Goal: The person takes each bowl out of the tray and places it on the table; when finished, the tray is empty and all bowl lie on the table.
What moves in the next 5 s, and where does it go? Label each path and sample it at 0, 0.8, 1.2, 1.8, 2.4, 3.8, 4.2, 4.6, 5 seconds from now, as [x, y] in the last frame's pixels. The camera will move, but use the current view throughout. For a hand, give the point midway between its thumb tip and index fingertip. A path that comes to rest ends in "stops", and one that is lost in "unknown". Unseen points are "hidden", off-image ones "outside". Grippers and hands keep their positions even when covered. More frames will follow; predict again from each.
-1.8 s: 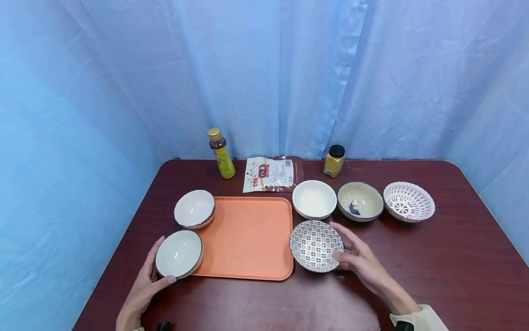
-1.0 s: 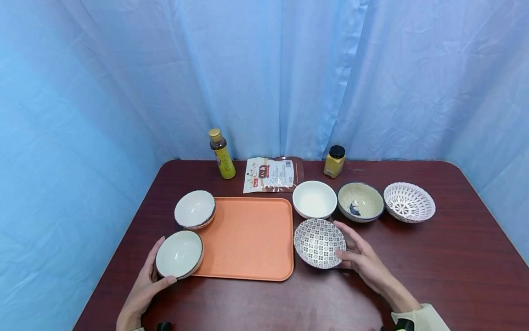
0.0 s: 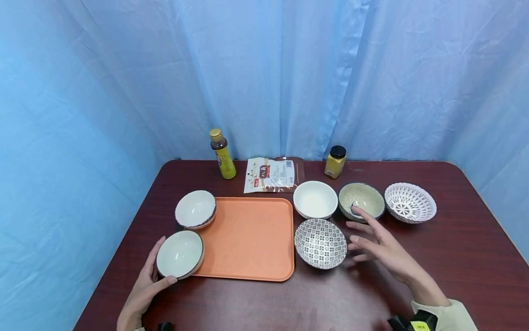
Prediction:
white bowl with scalloped rim: [196, 211] [196, 211] [196, 211] [196, 211] [196, 211] [196, 210] [199, 212] [205, 212] [209, 212]
right hand: [355, 219] [305, 199] [269, 196] [241, 200] [222, 207] [213, 203] [216, 205] [223, 205] [227, 205]

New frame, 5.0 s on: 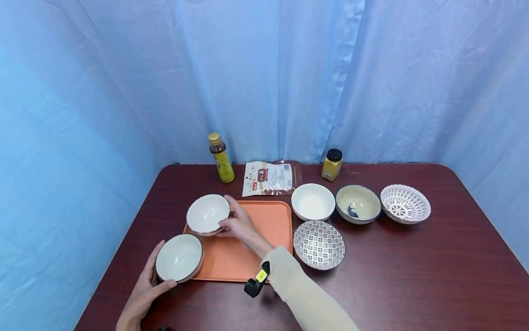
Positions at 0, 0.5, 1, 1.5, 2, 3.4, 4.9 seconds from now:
white bowl with scalloped rim: [208, 215] [218, 215] [234, 216] [248, 222] [272, 226] [330, 234] [375, 247]
right hand: [227, 208] [236, 207] [253, 208] [268, 214] [292, 218] [351, 227] [397, 246]

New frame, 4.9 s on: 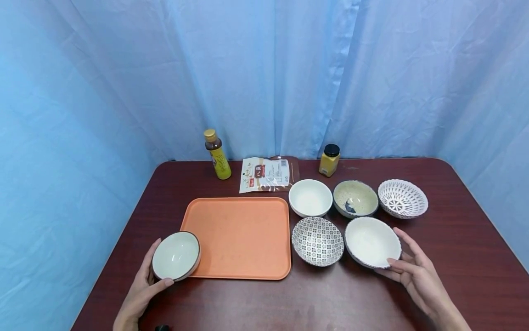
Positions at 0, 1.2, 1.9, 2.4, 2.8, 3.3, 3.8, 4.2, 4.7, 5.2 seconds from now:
pale bowl with smooth dark rim: [176, 257] [176, 257] [176, 257] [176, 257] [176, 257] [176, 257] [176, 257] [176, 256] [180, 255] [192, 251]
right hand: [394, 242] [421, 220] [301, 216] [239, 233] [220, 240] [208, 240] [197, 240] [195, 241] [197, 242] [212, 236]

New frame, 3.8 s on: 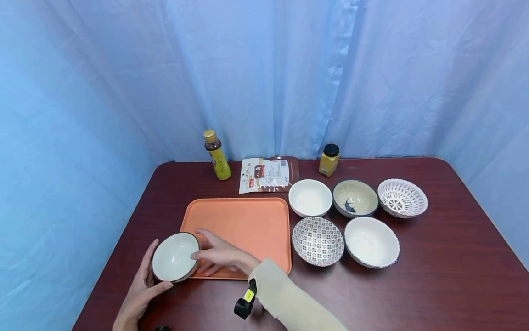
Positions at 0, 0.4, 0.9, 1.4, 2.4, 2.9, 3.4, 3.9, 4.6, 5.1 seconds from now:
pale bowl with smooth dark rim: [176, 257] [177, 258] [180, 256] [193, 252] [252, 231] [295, 218] [331, 214] [371, 214] [425, 223] [438, 240]
left hand: [171, 254] [172, 254] [171, 255] [176, 256] [185, 257] unknown
right hand: [197, 241] [195, 242] [197, 243] [212, 237] [273, 219] [316, 209] [352, 208] [396, 210] [452, 226] [466, 244]

